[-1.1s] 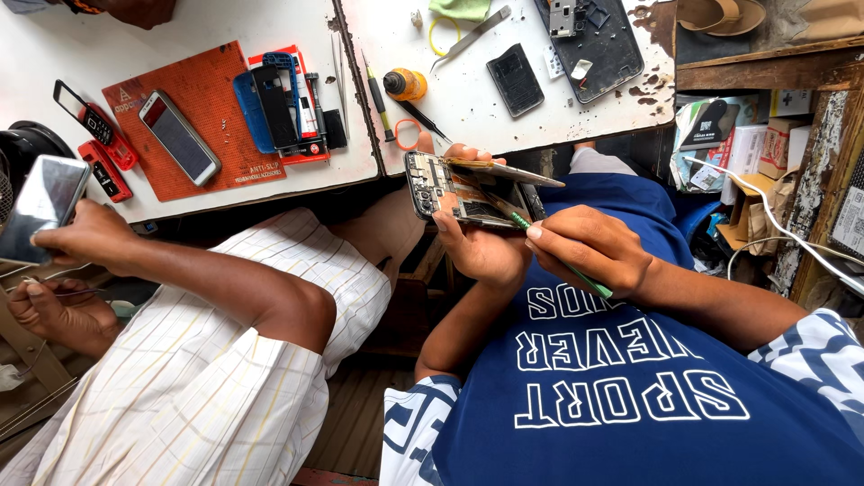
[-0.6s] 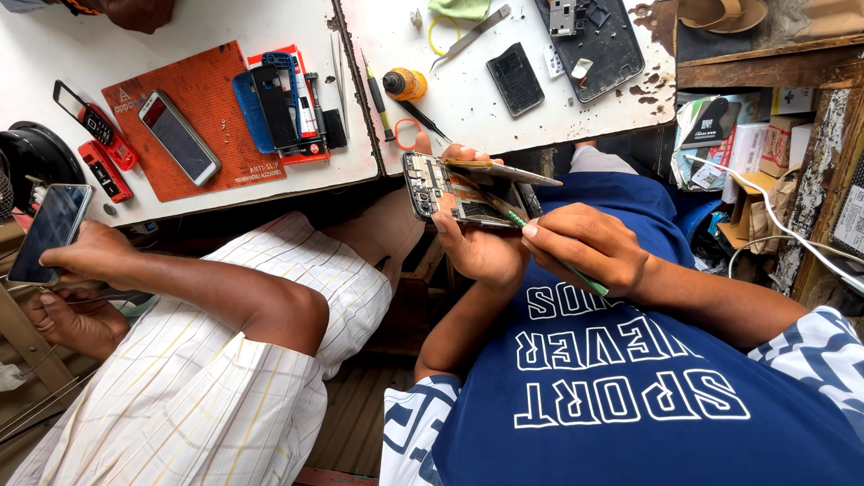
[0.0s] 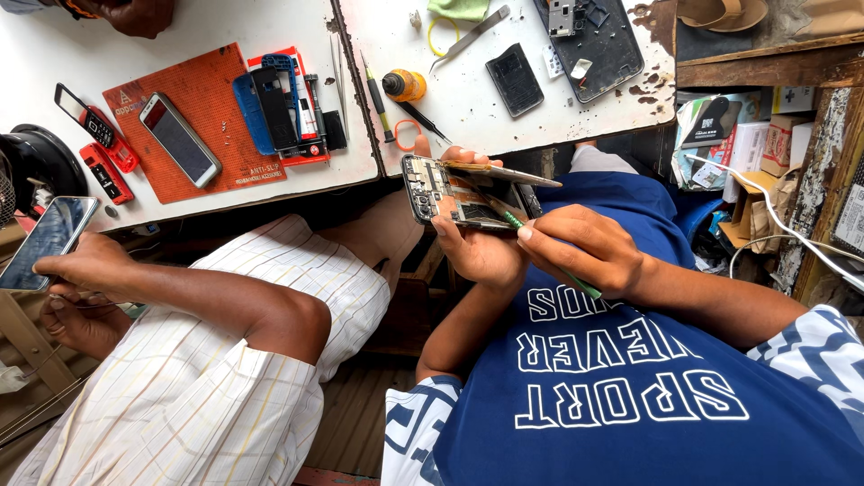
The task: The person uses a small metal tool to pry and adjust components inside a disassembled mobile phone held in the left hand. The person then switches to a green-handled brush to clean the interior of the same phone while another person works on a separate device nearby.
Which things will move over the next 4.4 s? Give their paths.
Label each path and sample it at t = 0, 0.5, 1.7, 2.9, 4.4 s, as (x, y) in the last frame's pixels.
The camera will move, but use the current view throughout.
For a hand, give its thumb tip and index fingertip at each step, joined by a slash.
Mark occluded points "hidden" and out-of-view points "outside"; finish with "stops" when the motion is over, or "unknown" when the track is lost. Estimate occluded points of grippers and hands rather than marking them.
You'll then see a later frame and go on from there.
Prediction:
green-handled metal tool: (544, 250) (548, 249) (545, 252) (548, 248) (564, 245)
left hand: (430, 222)/(419, 144) (426, 224)/(418, 145) (437, 229)/(418, 148) (434, 228)/(420, 151) (425, 207)/(430, 130)
right hand: (523, 245)/(522, 230) (528, 243)/(530, 229) (526, 246)/(527, 234) (527, 245)/(525, 227) (546, 236)/(538, 224)

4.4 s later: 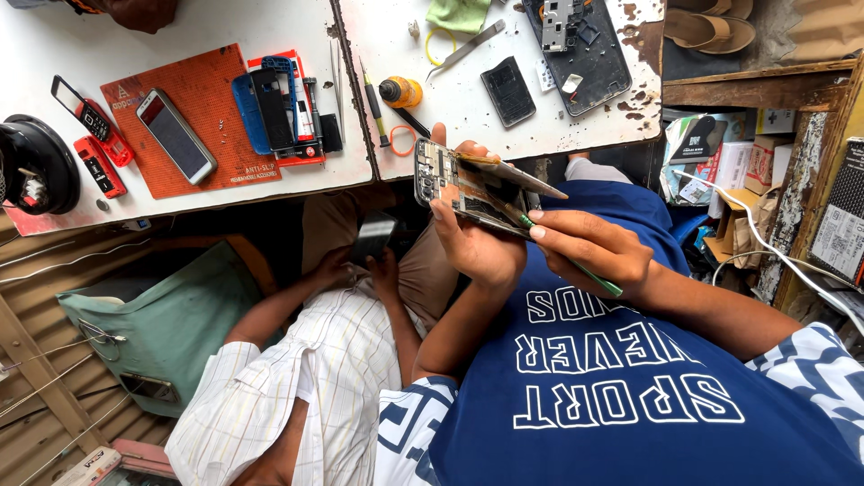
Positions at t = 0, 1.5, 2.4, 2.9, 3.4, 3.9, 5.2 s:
disassembled phone with lifted battery: (477, 189) (436, 337) (453, 304) (456, 311) (442, 332) stops
green-handled metal tool: (562, 251) (409, 253) (491, 278) (582, 338) (529, 376) (525, 370) (513, 361)
left hand: (428, 206)/(435, 132) (405, 352)/(390, 318) (414, 309)/(411, 263) (407, 307)/(431, 261) (400, 354)/(414, 278) (399, 350)/(411, 276) (423, 352)/(409, 287)
right hand: (544, 242)/(538, 229) (407, 267)/(401, 265) (487, 302)/(479, 307) (568, 350)/(563, 320) (518, 362)/(504, 363) (515, 359)/(502, 360) (511, 355)/(496, 355)

